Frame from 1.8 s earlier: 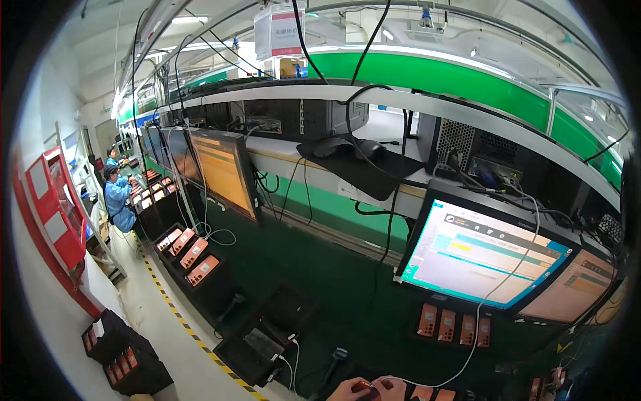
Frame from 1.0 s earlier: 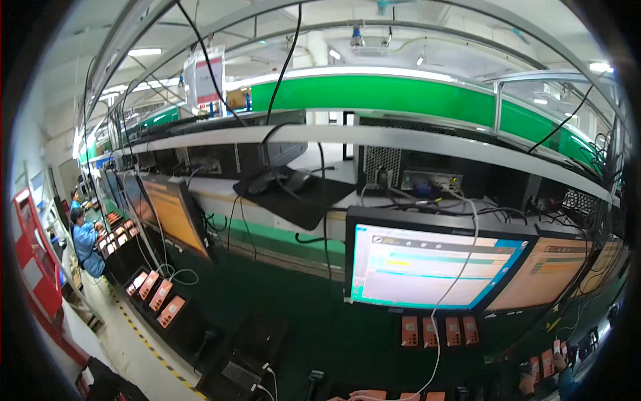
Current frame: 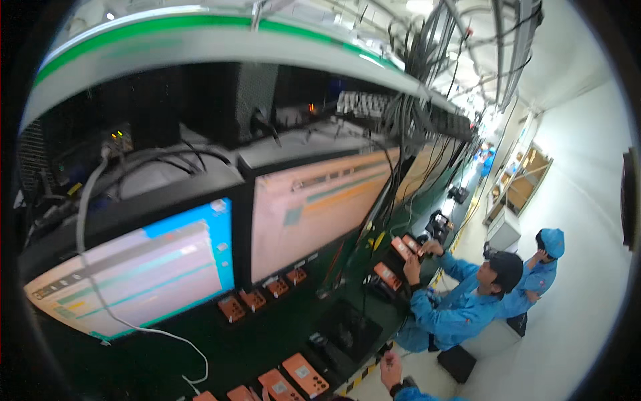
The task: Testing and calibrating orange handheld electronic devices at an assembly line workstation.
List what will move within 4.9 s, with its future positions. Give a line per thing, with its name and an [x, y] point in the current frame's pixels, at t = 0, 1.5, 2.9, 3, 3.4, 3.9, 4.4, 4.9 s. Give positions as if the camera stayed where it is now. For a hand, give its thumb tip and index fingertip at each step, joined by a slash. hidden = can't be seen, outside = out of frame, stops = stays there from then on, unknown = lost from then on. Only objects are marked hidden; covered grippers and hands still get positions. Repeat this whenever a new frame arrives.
left hand: outside/[265, 391] [270, 393]/[250, 388] [266, 394]/[247, 389] [266, 394]/[247, 389] [267, 398]/[248, 393] [265, 400]/[246, 394] [273, 398]/[255, 392] [282, 398]/[264, 391]
right hand: [383, 358]/[386, 355] [351, 325]/[352, 314] stops

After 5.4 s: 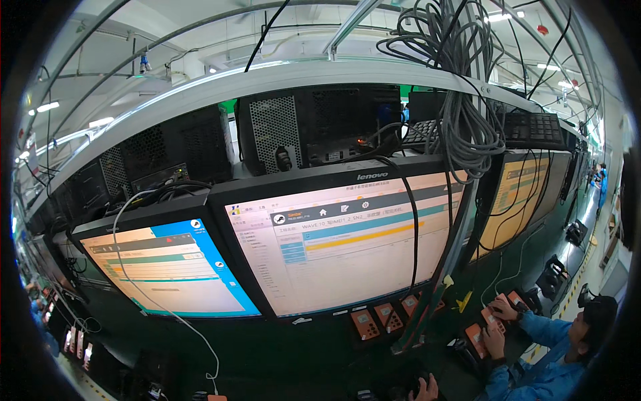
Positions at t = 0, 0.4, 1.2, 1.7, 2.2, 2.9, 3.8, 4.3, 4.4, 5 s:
right hand: [412, 392]/[422, 379] [413, 392]/[423, 378] [414, 392]/[423, 378] [413, 392]/[422, 378] [413, 392]/[422, 378] [414, 393]/[425, 379] [414, 391]/[424, 378] [412, 391]/[423, 375] [415, 395]/[428, 379] outside

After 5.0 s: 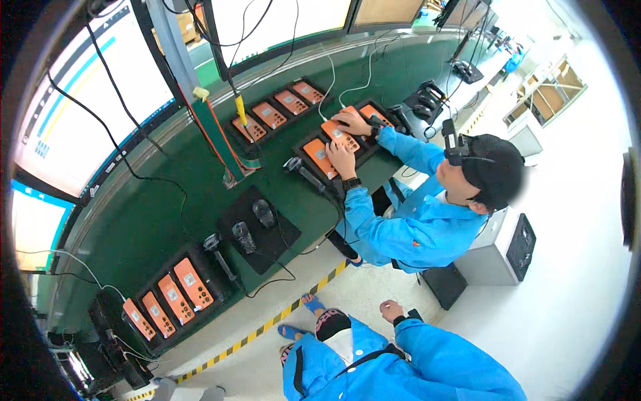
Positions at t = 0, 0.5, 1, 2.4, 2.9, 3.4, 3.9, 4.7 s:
black tray of orange devices: hidden hidden [81, 371] [81, 371] [81, 371] [81, 371] [81, 371] [74, 341]
left hand: [277, 384]/[274, 381] [255, 377]/[252, 372] outside/[272, 397] outside unknown
right hand: [380, 306]/[382, 306] [316, 313]/[317, 308] [288, 360]/[290, 354] outside [89, 375]/[86, 367] [77, 346]/[82, 347] [78, 357]/[76, 352] [85, 330]/[87, 331]

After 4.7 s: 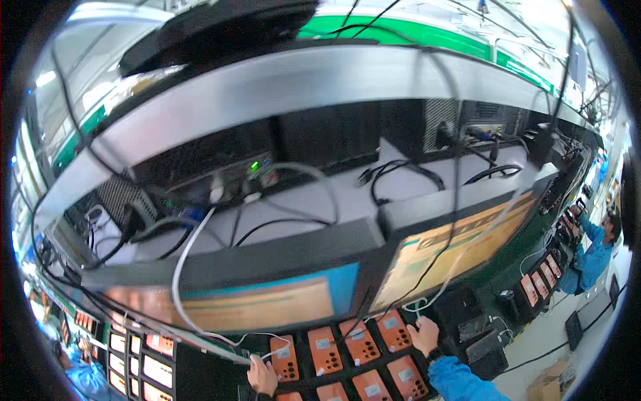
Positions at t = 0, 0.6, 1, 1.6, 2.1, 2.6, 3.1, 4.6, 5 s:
orange handheld device: [408, 378] [408, 378] [408, 378] [408, 378] [408, 378] [408, 375] [423, 379] [406, 364] [406, 364]
black tray of orange devices: [340, 348] [356, 322] [365, 304] stops
black barcode scanner: hidden hidden [442, 359] [427, 384] [424, 379] [427, 361] hidden hidden hidden
white USB cable: [195, 329] [166, 345] [225, 326] [266, 365] [231, 382] [244, 362] [262, 352] [315, 303] [339, 301]
white USB cable: [456, 263] [444, 280] [467, 283] [467, 308] [449, 302] [439, 266] [408, 293] [422, 316] [422, 316]
left hand: [269, 364]/[253, 357] [277, 379]/[279, 378] outside outside [399, 386]/[390, 386] [401, 371]/[393, 377] [412, 385]/[407, 377] outside outside
right hand: [408, 328]/[419, 328] [424, 354]/[434, 347] [447, 351]/[443, 356] [434, 375]/[430, 379] [431, 374]/[428, 377] [424, 363]/[430, 366] [431, 356]/[426, 357] [339, 400]/outside outside

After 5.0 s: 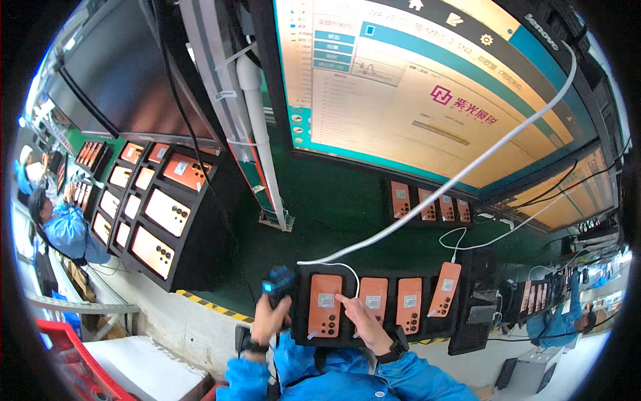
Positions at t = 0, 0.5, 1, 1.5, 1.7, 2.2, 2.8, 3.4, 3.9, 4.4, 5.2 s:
orange handheld device: [324, 305] [324, 305] [324, 305] [336, 319] [336, 320] [325, 299] hidden hidden hidden [344, 305] [344, 305]
black barcode scanner with blue light: [277, 285] [306, 318] [278, 270] stops
white USB cable: [552, 269] [552, 269] [552, 269] [552, 269] [552, 269] [552, 269] [552, 269] [552, 269] [552, 269] [552, 269] [579, 249]
white USB cable: [441, 188] [428, 180] [418, 165] [438, 170] [435, 163] [362, 159] hidden hidden hidden hidden hidden
left hand: [288, 301]/[285, 299] [315, 336]/[309, 334] [283, 278]/[270, 267] [343, 323]/[340, 313] [344, 324]/[340, 313] [324, 272]/[319, 258] [440, 376]/[441, 372] [501, 381]/[498, 379] [511, 285]/[505, 273] [519, 289]/[520, 282] [521, 300]/[518, 294]
right hand: [356, 299]/[338, 297] [343, 292]/[330, 290] [328, 298]/[343, 299] [355, 309]/[347, 307] [349, 313]/[346, 310] [391, 324]/[389, 312] outside [440, 397]/[436, 395] [478, 382]/[473, 382] [533, 326]/[530, 324] [538, 283]/[533, 287]

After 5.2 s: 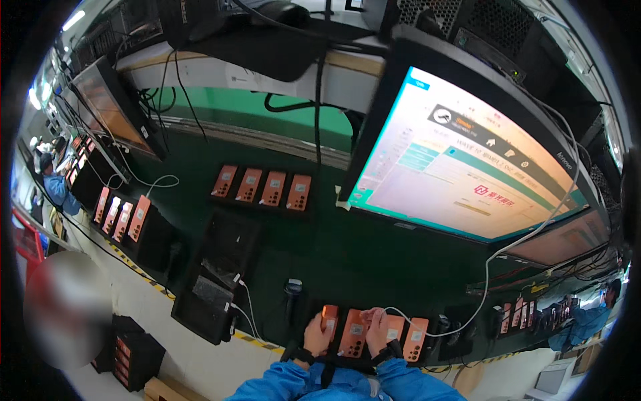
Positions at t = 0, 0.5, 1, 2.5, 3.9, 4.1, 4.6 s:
orange handheld device: [354, 333] [354, 333] [354, 333] [372, 339] [364, 325] [358, 321] [358, 321]
black barcode scanner: [292, 295] [281, 285] [342, 339] [295, 289] stops
white USB cable: [491, 258] [439, 247] [403, 238] [419, 242] [352, 216] stops
left hand: [331, 326]/[326, 315] [286, 296]/[277, 290] [342, 350]/[335, 348] [375, 341]/[376, 329] [355, 325]/[357, 305] [360, 337]/[358, 318] [338, 335]/[336, 317]
right hand: [379, 310]/[369, 314] [380, 344]/[368, 345] [367, 322]/[363, 323] [382, 331]/[377, 326] [448, 369]/[449, 366] [467, 350]/[469, 348] [449, 367]/[453, 364]

